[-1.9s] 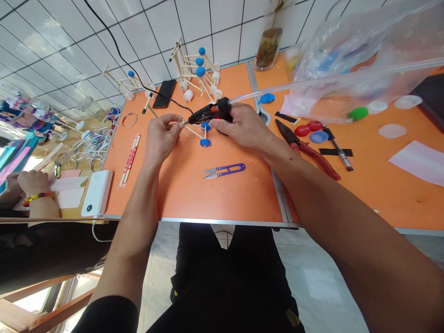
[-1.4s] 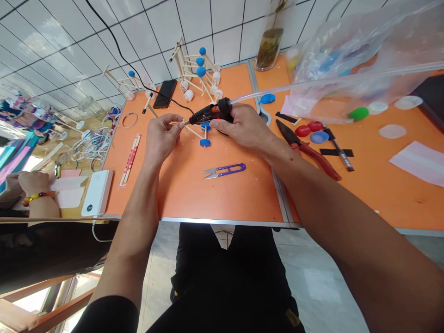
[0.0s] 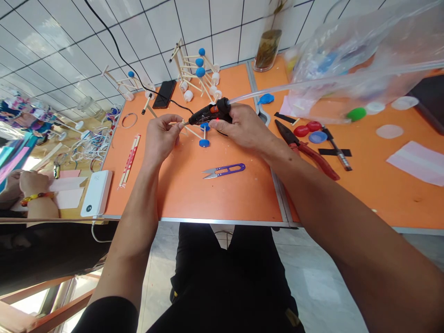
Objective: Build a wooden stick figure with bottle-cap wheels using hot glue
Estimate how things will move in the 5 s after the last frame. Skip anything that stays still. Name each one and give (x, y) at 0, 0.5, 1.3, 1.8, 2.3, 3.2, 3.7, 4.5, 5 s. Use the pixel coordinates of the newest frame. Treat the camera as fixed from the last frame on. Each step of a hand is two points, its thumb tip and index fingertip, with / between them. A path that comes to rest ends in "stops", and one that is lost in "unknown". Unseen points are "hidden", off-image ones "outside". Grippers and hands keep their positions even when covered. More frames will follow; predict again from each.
black hot glue gun: (210, 112) (211, 113) (210, 109) (210, 110) (211, 110) (243, 98) (237, 104) (228, 112) (240, 113)
left hand: (190, 120)/(183, 125) (189, 121)/(184, 125) (188, 122)/(184, 125) (188, 121)/(183, 125) (189, 121)/(183, 125) (184, 126)/(183, 125) stops
right hand: (205, 122)/(206, 122) (206, 124)/(206, 124) (206, 121)/(204, 118) (205, 121)/(206, 119) (207, 121)/(206, 119) (232, 108)/(239, 108) unknown

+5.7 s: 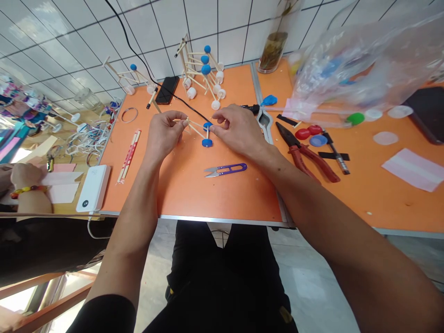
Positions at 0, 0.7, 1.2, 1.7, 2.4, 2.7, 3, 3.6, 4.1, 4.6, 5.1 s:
wooden stick tricycle with red and blue bottle-cap wheels: (196, 129) (191, 128) (190, 127) (187, 127) (181, 126) stops
short wooden stick: (213, 121) (190, 123) (187, 124) (187, 124) (177, 127) (173, 129) (170, 132) stops
left hand: (187, 125)/(188, 123) (187, 124)/(189, 124) (191, 122)/(189, 124) (183, 108)/(178, 121) (164, 115)/(158, 112) (173, 123)/(169, 117) stops
right hand: (212, 126)/(209, 120) (186, 132)/(191, 128) (185, 131)/(192, 130) (190, 131)/(192, 129) (193, 132)/(195, 132) (193, 132)/(195, 130) (193, 132)/(195, 130) (195, 132)/(194, 130) (195, 132)/(196, 131) stops

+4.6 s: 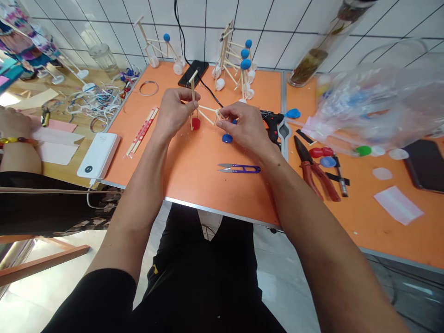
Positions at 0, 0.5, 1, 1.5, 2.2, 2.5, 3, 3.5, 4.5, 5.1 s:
right hand: (217, 124)/(221, 122) (217, 125)/(221, 123) (219, 125)/(222, 123) (215, 124)/(218, 122) (217, 125)/(220, 123) (218, 125)/(220, 123) (217, 124)/(219, 122) (217, 124)/(219, 123) (216, 123)/(219, 122) (232, 101)/(232, 106)

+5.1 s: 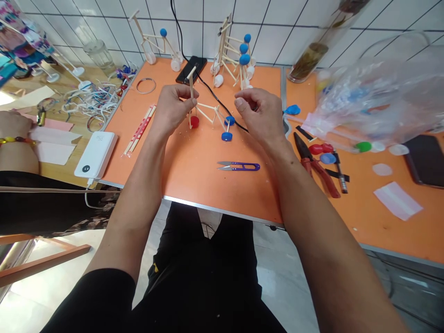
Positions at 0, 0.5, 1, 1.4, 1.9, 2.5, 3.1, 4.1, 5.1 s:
right hand: (230, 98)/(231, 103) (227, 102)/(227, 105) (212, 123)/(217, 116) (213, 122)/(218, 118) (213, 122)/(217, 118) (214, 121)/(215, 116) (215, 121)/(217, 117) stops

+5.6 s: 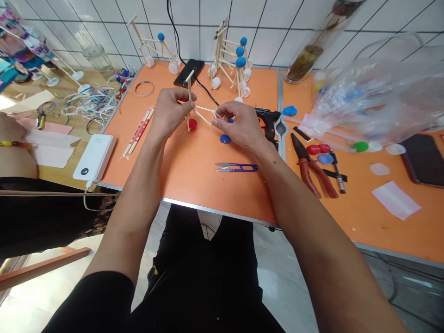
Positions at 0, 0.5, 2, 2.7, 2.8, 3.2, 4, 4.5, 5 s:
black hot glue gun: (267, 117) (267, 117) (263, 116) (264, 113) (264, 112) (267, 111) (293, 76) (302, 57) (285, 67)
left hand: (196, 103)/(193, 105) (198, 102)/(193, 105) (193, 110)/(180, 95) (153, 52)/(143, 85) (156, 58)/(143, 85) (158, 66)/(145, 85) (153, 74)/(149, 83) (161, 71)/(152, 86) (161, 78)/(156, 88)
right hand: (211, 123)/(215, 121) (211, 122)/(215, 118) (275, 118)/(279, 116) (263, 128)/(273, 114) (264, 128)/(273, 113) (266, 122)/(275, 108) (290, 101)/(294, 92) (288, 79)/(288, 79) (268, 92)/(280, 84)

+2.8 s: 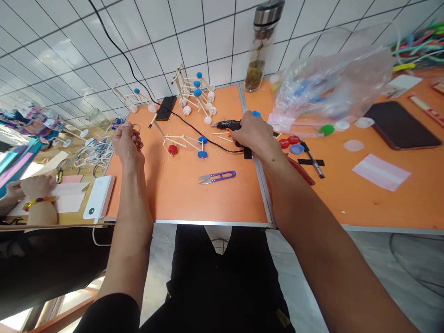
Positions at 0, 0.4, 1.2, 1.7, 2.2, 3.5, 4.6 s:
black hot glue gun: (231, 125) (233, 123) (239, 95) (234, 84) (227, 93) (225, 102) (222, 105)
left hand: (130, 115)/(128, 132) (134, 119)/(129, 132) (132, 124)/(131, 131) (137, 120)/(134, 132) (140, 124)/(137, 132) (146, 123)/(142, 132) (148, 125)/(144, 131)
right hand: (237, 137)/(242, 123) (237, 132)/(241, 118) (248, 111)/(248, 104) (233, 99)/(237, 98) (223, 111)/(233, 101) (217, 111)/(226, 103) (215, 113)/(224, 106)

